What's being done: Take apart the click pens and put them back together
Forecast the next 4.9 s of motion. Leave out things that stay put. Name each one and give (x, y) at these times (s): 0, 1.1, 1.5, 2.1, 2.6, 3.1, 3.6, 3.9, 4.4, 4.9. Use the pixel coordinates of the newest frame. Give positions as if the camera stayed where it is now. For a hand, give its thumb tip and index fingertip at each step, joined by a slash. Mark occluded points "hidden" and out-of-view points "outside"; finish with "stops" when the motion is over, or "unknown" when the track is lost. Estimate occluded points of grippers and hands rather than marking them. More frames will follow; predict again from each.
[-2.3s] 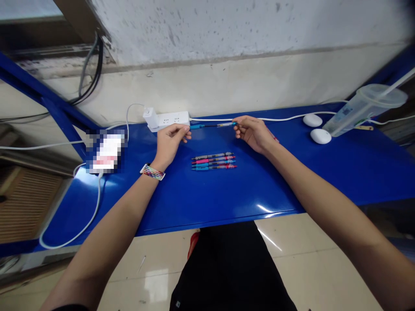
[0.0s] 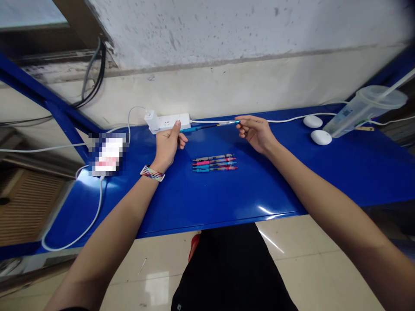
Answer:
blue click pen with blue clip: (212, 126) (212, 132) (213, 135) (214, 135) (213, 130) stops
left hand: (181, 118)/(185, 141) (198, 134)/(197, 133) (201, 137)/(201, 126) (201, 138)/(203, 135) (200, 137)/(197, 132) stops
right hand: (239, 123)/(236, 120) (226, 132)/(225, 129) (226, 134)/(224, 131) (227, 134)/(226, 131) (234, 125)/(224, 124) (233, 128)/(226, 123) stops

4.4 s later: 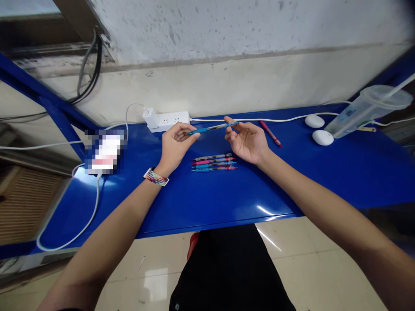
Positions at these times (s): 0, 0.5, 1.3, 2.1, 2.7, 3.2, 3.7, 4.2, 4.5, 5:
right hand: (237, 124)/(226, 120) (236, 126)/(228, 122) (235, 125)/(231, 118) (236, 126)/(234, 119) (238, 123)/(233, 117) (238, 124)/(236, 117) (239, 121)/(231, 114) (238, 123)/(232, 116) (241, 120)/(233, 115) (238, 117)/(229, 119)

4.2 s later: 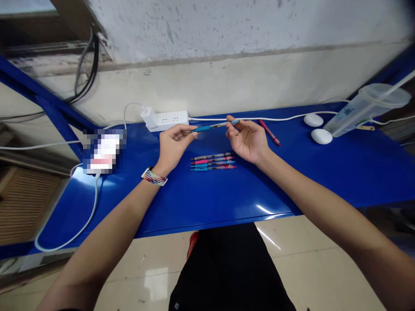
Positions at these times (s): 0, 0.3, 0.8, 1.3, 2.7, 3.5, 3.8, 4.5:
blue click pen with blue clip: (215, 126) (216, 126) (215, 127) (214, 147) (212, 153) stops
blue click pen with red clip: (213, 168) (213, 168) (213, 168) (213, 168) (213, 168) (212, 172) (212, 175) (212, 135)
left hand: (199, 134)/(197, 129) (200, 136)/(198, 130) (199, 138)/(198, 132) (203, 148)/(204, 148) (199, 140)/(203, 144) (197, 138)/(200, 143) (196, 138)/(200, 142) (203, 139)/(205, 136)
right hand: (237, 122)/(230, 116) (239, 120)/(232, 114) (237, 116)/(228, 118) (226, 147)/(221, 147) (220, 144)/(212, 145) (211, 173)/(215, 175) (216, 176)/(219, 176) (222, 133)/(226, 133)

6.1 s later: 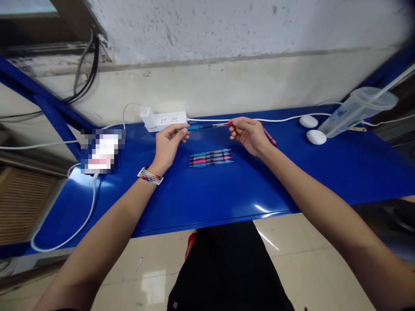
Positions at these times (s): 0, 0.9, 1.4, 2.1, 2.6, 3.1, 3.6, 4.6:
left hand: (188, 129)/(189, 127) (186, 126)/(186, 133) (186, 125)/(185, 133) (185, 124)/(184, 132) (183, 123)/(183, 131) (184, 124)/(183, 131) (184, 124)/(184, 132) (201, 138)/(196, 133)
right hand: (231, 121)/(231, 124) (233, 117)/(235, 122) (233, 116)/(235, 121) (235, 119)/(236, 121) (236, 120)/(236, 122) (237, 119)/(237, 121) (237, 118)/(237, 121) (223, 129)/(225, 128)

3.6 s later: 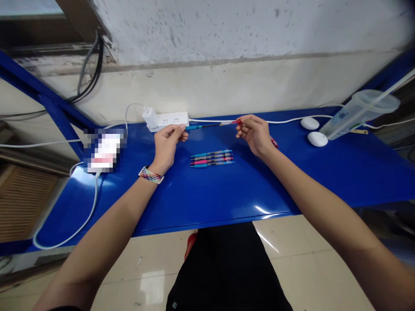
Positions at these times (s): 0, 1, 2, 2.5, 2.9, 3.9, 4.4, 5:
blue click pen with red clip: (212, 124) (212, 132) (213, 134) (211, 132) (211, 131) (215, 128) stops
left hand: (185, 124)/(185, 132) (203, 138)/(198, 134) (202, 138)/(202, 138) (202, 139)/(199, 135) (201, 138)/(197, 133) (199, 135)/(196, 129) stops
right hand: (238, 119)/(238, 122) (224, 130)/(227, 129) (223, 132)/(224, 130) (229, 124)/(221, 126) (230, 124)/(221, 124) (234, 126)/(227, 119) stops

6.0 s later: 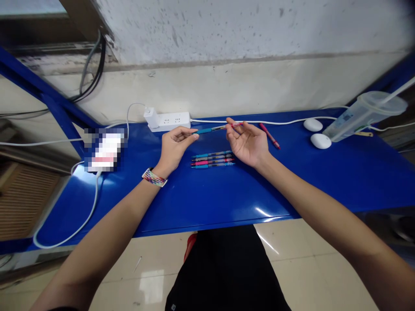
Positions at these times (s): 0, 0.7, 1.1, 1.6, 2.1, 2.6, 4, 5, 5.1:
blue click pen with red clip: (217, 128) (216, 129) (216, 129) (216, 128) (215, 128) (215, 129) (213, 150) stops
left hand: (199, 137)/(196, 132) (198, 136)/(195, 132) (199, 136)/(196, 132) (198, 136)/(196, 132) (198, 136)/(196, 132) (199, 137)/(196, 132) (199, 151)/(201, 152) (198, 138)/(203, 141) (198, 139)/(204, 141)
right hand: (239, 124)/(228, 117) (236, 126)/(231, 118) (236, 124)/(232, 119) (236, 122)/(231, 121) (236, 122)/(232, 119) (236, 124)/(232, 119) (225, 147)/(222, 150) (224, 139)/(217, 137) (223, 140)/(217, 138)

